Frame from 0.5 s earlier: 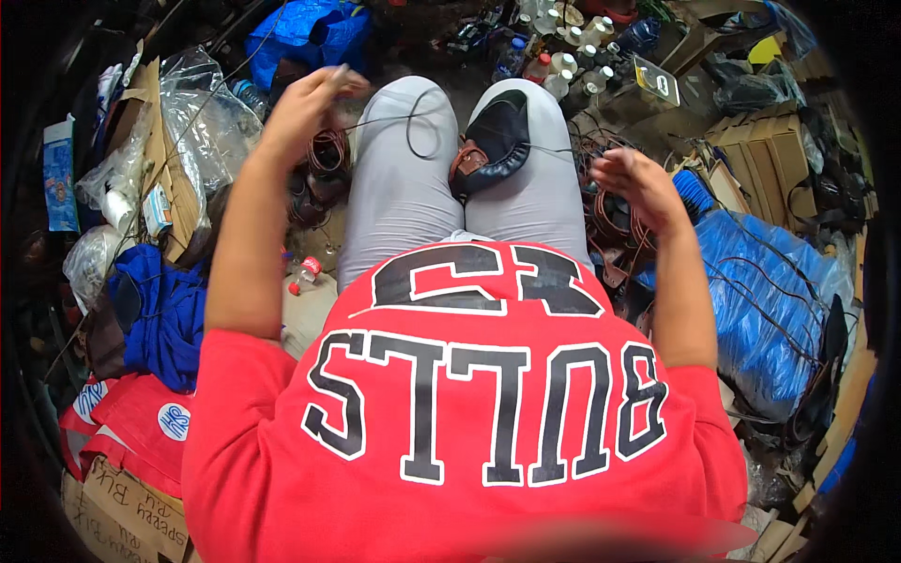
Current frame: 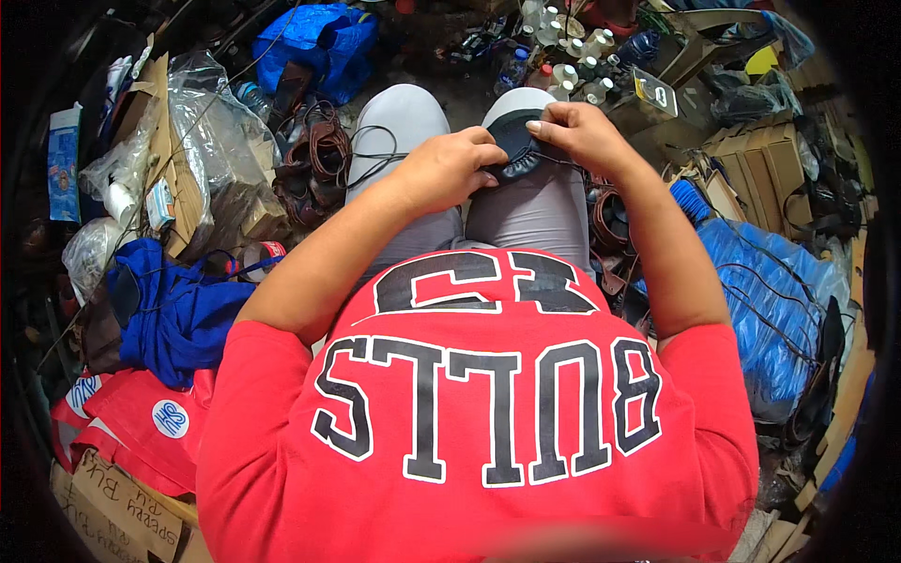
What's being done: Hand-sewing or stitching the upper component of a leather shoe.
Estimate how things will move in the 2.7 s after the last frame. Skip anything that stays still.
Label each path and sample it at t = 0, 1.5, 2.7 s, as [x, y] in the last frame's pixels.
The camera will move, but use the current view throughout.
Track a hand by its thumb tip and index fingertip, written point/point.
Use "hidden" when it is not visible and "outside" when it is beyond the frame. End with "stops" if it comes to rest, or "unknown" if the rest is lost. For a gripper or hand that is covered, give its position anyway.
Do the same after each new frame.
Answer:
dark stitching thread: [380, 151] [423, 151] [466, 123]
left hand: [492, 190]/[500, 162] [522, 138]/[534, 132] [398, 127]/[420, 115]
right hand: [527, 133]/[541, 136] [560, 156]/[548, 146] [545, 152]/[543, 138]

